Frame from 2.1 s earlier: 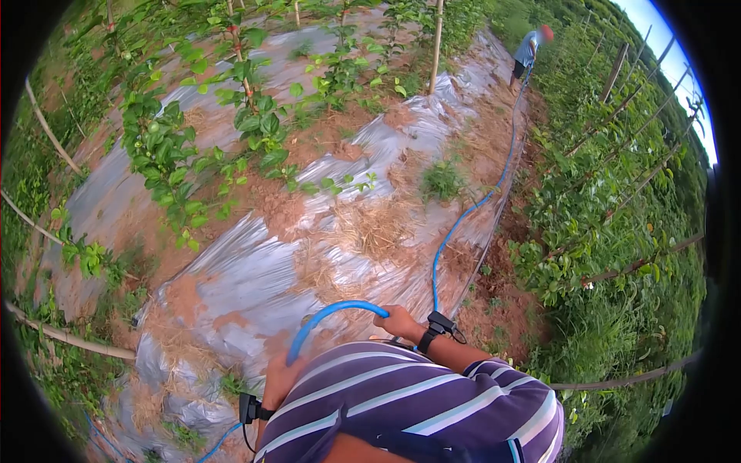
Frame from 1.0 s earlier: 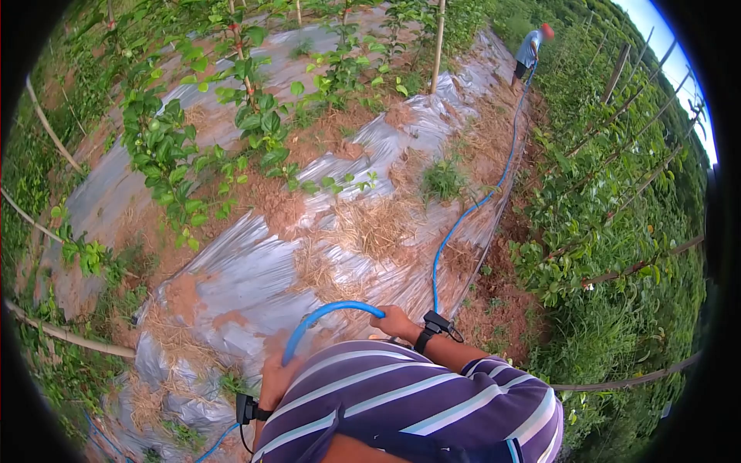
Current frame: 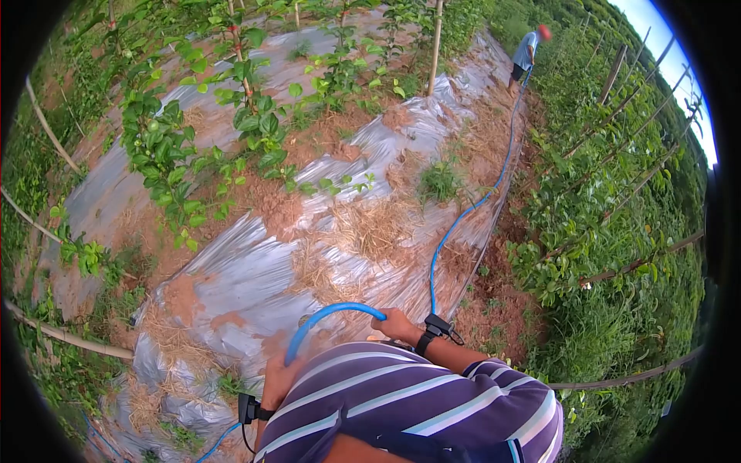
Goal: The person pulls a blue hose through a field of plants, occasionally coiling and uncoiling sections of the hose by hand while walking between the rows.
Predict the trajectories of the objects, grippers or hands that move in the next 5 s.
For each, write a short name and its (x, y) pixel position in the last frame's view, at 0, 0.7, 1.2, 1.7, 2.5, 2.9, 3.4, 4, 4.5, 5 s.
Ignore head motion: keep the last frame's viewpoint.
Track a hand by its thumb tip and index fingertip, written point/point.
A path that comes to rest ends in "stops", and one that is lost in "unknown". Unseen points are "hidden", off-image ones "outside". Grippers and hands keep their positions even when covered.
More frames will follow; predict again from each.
blue hose: (328, 309) (328, 309) (327, 309) (327, 310) (326, 312) (327, 312) (327, 315) (322, 327) stops
right hand: (373, 324)/(375, 324) (374, 324)/(376, 324) (373, 325)/(375, 324) (372, 324)/(376, 325) (373, 326)/(374, 325) (373, 326)/(375, 325) (373, 325)/(375, 324) (359, 327)/(362, 325) stops

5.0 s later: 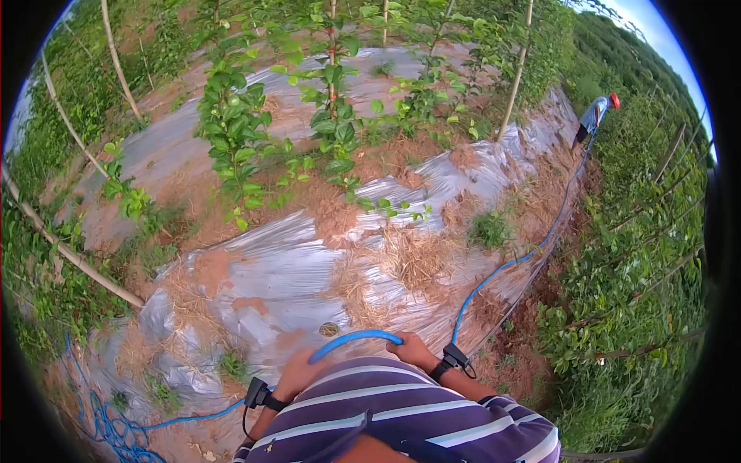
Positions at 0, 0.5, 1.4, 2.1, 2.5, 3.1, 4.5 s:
blue hose: (354, 336) (356, 334) (355, 333) (355, 334) (354, 335) (356, 329) (446, 271)
left hand: (330, 362)/(324, 363) (333, 358)/(328, 359) (328, 359)/(324, 361) (328, 359)/(325, 360) (326, 360)/(323, 361) (326, 363)/(322, 364) (430, 295)/(415, 301)
right hand: (388, 346)/(391, 346) (389, 344)/(393, 344) (389, 345)/(391, 343) (389, 346)/(391, 344) (388, 347)/(389, 345) (393, 334)/(395, 331) (475, 255)/(475, 250)

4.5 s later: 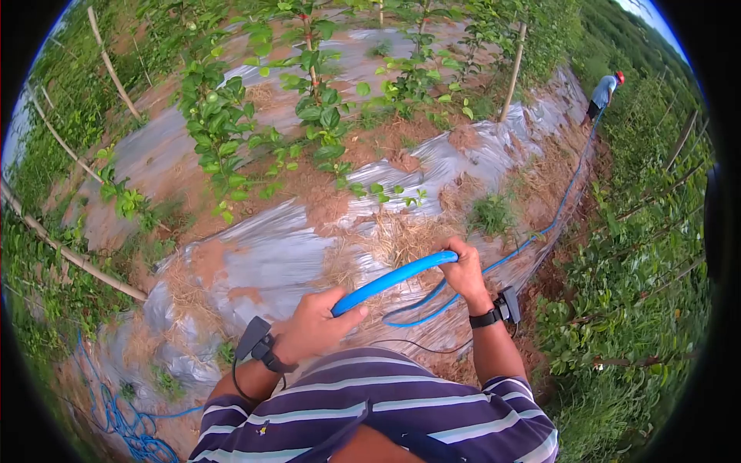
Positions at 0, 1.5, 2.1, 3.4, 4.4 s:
blue hose: (394, 277) (295, 325) (300, 328) (321, 329) (311, 332)
left hand: (361, 308)/(348, 312) (274, 347)/(267, 348) (278, 348)/(279, 344) (294, 351)/(289, 352) (285, 355)/(284, 354)
right hand: (439, 256)/(438, 251) (326, 328)/(328, 323) (326, 332)/(334, 327) (352, 340)/(352, 333) (341, 339)/(345, 335)

